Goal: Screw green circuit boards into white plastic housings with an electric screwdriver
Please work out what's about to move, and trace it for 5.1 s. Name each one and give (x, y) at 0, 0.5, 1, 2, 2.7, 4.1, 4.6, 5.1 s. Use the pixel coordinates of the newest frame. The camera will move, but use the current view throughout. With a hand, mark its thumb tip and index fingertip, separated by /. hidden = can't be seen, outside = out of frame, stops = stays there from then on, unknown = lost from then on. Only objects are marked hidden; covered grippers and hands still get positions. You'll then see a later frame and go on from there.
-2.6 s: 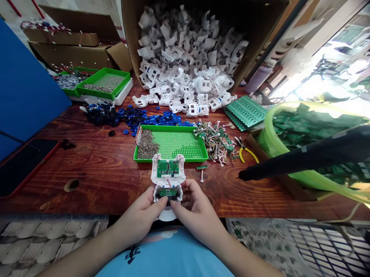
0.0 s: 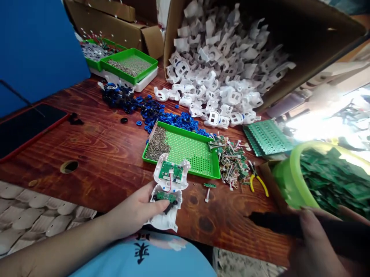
white plastic housing with green circuit boards: (168, 189) (152, 190) (152, 190) (152, 189) (153, 192) (152, 193) stops
black electric screwdriver: (324, 233) (299, 196) (237, 130) (234, 133) hidden (256, 155) (227, 134) (246, 141)
left hand: (171, 199)/(175, 185) (157, 197)/(157, 188) (155, 198)/(158, 188) (155, 199)/(160, 183) (156, 203)/(161, 185) (156, 206)/(160, 192) (156, 207)/(161, 190) (156, 208)/(163, 189)
right hand: (305, 214)/(349, 209) (269, 189)/(274, 174) (223, 131)/(222, 130) (219, 132)/(221, 130) (216, 159)/(212, 150) (247, 147)/(240, 140) (214, 131)/(215, 131) (233, 133)/(233, 133)

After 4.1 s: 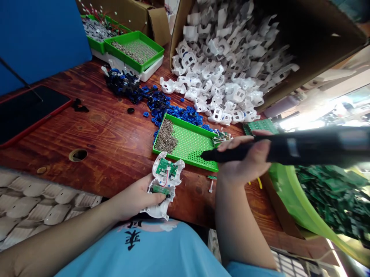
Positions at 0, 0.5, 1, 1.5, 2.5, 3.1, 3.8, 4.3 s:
black electric screwdriver: (284, 148) (247, 130) (272, 137) (262, 159) (251, 174) (250, 131) (245, 131) (241, 130)
left hand: (169, 194)/(171, 182) (169, 195)/(171, 181) (169, 196)/(173, 180) (167, 199)/(173, 182) (168, 202)/(173, 184) (170, 199)/(171, 179) (171, 201)/(171, 180) (172, 205)/(173, 185)
right hand: (268, 143)/(258, 135) (230, 126)/(228, 126) (252, 129)/(249, 129) (233, 153)/(226, 141) (218, 172)/(212, 157) (232, 126)/(230, 125) (229, 125)/(228, 124) (225, 125)/(224, 126)

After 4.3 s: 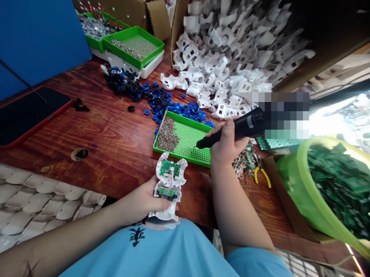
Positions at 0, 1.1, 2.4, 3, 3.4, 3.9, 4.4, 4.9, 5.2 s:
black electric screwdriver: (247, 125) (267, 213) (252, 119) (244, 122) (266, 131) (261, 188) (251, 183) (288, 190) (259, 124)
left hand: (173, 204)/(174, 184) (168, 201)/(174, 175) (174, 196)/(176, 180) (175, 196)/(176, 178) (173, 193)/(175, 175) (174, 192)/(175, 170) (174, 194)/(175, 171) (173, 193)/(174, 174) (171, 196)/(173, 179)
right hand: (229, 120)/(228, 121) (235, 213)/(230, 185) (232, 115)/(232, 114) (223, 120)/(223, 120) (255, 122)/(251, 120) (209, 185)/(204, 165) (199, 187)/(196, 171) (251, 190)/(232, 166) (239, 119)/(237, 119)

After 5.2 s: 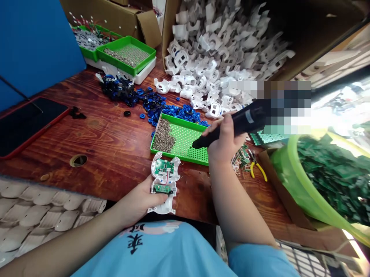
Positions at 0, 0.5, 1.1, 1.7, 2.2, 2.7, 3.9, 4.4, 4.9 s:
black electric screwdriver: (246, 120) (237, 114) (286, 179) (267, 186) (299, 156) (238, 120) (263, 194) (254, 196) (320, 209)
left hand: (171, 195)/(172, 179) (172, 199)/(173, 179) (169, 202)/(174, 175) (168, 201)/(171, 173) (171, 202)/(174, 180) (169, 200)/(172, 179) (170, 199)/(171, 168) (170, 193)/(172, 168) (170, 199)/(170, 177)
right hand: (228, 117)/(227, 117) (214, 117)/(215, 117) (240, 190)/(230, 170) (213, 195)/(210, 180) (263, 152)/(250, 143) (220, 116)/(220, 116) (197, 205)/(196, 175) (182, 209)/(188, 184) unknown

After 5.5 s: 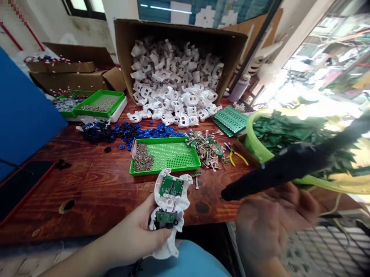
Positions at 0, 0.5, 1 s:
white plastic housing with green circuit boards: (169, 207) (186, 221) (189, 218)
black electric screwdriver: (280, 169) (326, 154) (326, 154)
left hand: (177, 228)/(174, 195) (189, 234)/(183, 193) (187, 234)/(191, 203)
right hand: (223, 205)/(227, 179) (208, 236)/(198, 222) (210, 239)/(198, 228)

